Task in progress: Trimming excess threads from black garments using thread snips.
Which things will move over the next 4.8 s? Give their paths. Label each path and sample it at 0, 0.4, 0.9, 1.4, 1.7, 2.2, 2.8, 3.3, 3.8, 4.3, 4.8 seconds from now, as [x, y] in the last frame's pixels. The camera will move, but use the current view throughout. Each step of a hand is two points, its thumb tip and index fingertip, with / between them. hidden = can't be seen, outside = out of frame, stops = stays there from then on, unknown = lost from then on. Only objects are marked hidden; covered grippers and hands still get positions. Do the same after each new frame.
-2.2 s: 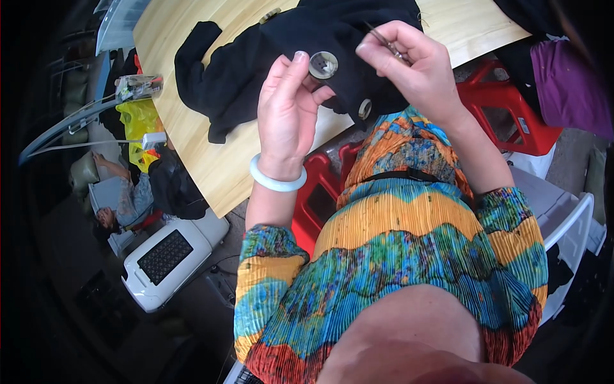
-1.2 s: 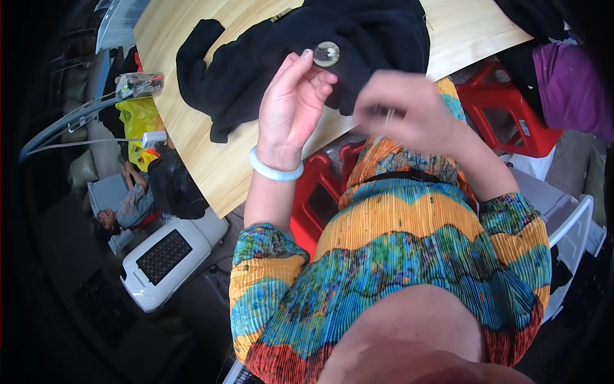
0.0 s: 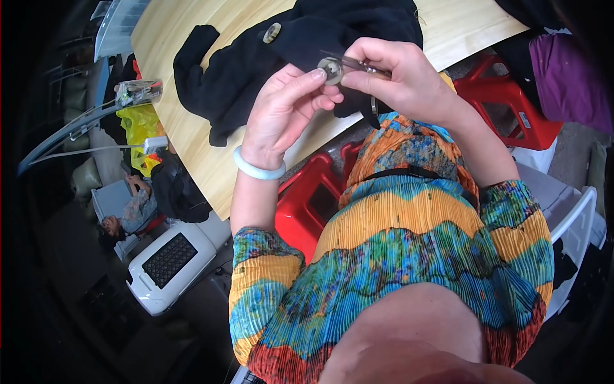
black buttoned cardigan: [299, 53] [301, 52] [307, 52] [309, 58] [308, 62] [310, 60] [310, 58] [307, 58] [301, 62] [299, 61] [293, 52]
metal thread snips: [357, 64] [353, 53] [377, 24] [372, 94] [370, 96] [370, 93] [373, 72] [363, 63] [344, 52] [347, 40] [388, 68]
left hand: [313, 70]/[325, 77] [320, 82]/[335, 67] [319, 90]/[321, 68] [317, 101]/[315, 67] [318, 103]/[315, 74] [321, 104]/[318, 76] [316, 104]/[313, 76] [304, 96]/[302, 61] [245, 58]/[261, 47] [289, 73]/[307, 82] [292, 65]/[297, 66]
right hand: [349, 80]/[352, 74] [356, 54]/[356, 44] [372, 27]/[374, 2] [374, 109]/[374, 89] [370, 108]/[373, 90] [370, 104]/[371, 87] [373, 82]/[373, 71] [345, 77]/[339, 48] [339, 64]/[329, 52] [325, 66]/[323, 45] [355, 85]/[360, 57]

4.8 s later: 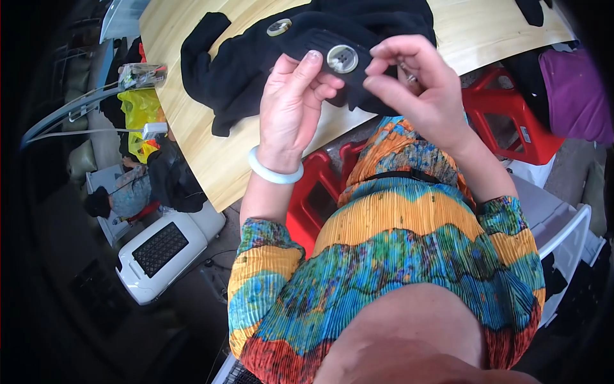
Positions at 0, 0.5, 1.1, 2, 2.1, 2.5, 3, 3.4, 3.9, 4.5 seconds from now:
metal thread snips: [405, 69] [389, 50] [382, 54] [374, 54] [371, 56] [378, 67] [368, 75] [367, 74] [363, 67] [363, 81]
left hand: [309, 56]/[313, 57] [325, 50]/[327, 50] [361, 65]/[350, 44] [353, 64]/[354, 51] [351, 63]/[352, 52] [341, 57]/[345, 56] [340, 58]/[344, 57] [337, 59]/[338, 54] [347, 66]/[347, 60] [344, 49]/[341, 54]
right hand: [371, 82]/[378, 55] [367, 62]/[369, 44] [364, 63]/[371, 42] [360, 61]/[363, 43] [358, 63]/[361, 45] [375, 72]/[372, 68] [379, 69]/[363, 83] [378, 72]/[366, 84] [375, 65]/[365, 77] [368, 85]/[365, 87]

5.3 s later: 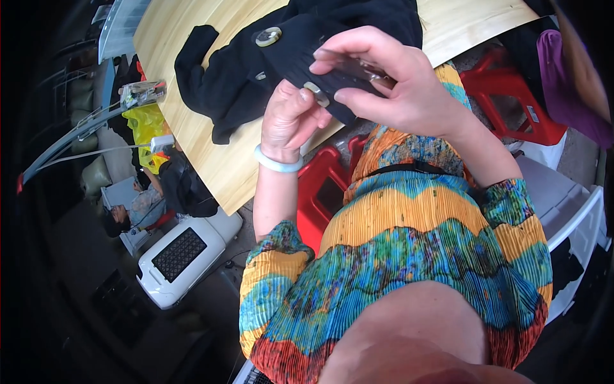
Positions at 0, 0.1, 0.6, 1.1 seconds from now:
metal thread snips: [363, 73] [353, 76] [440, 13] [431, 31]
left hand: [304, 88]/[323, 62] [305, 87]/[323, 65] [288, 104]/[234, 77] [246, 75]/[240, 62]
right hand: [345, 89]/[324, 48] [341, 90]/[320, 58] [416, 8]/outside [424, 38]/[423, 30]

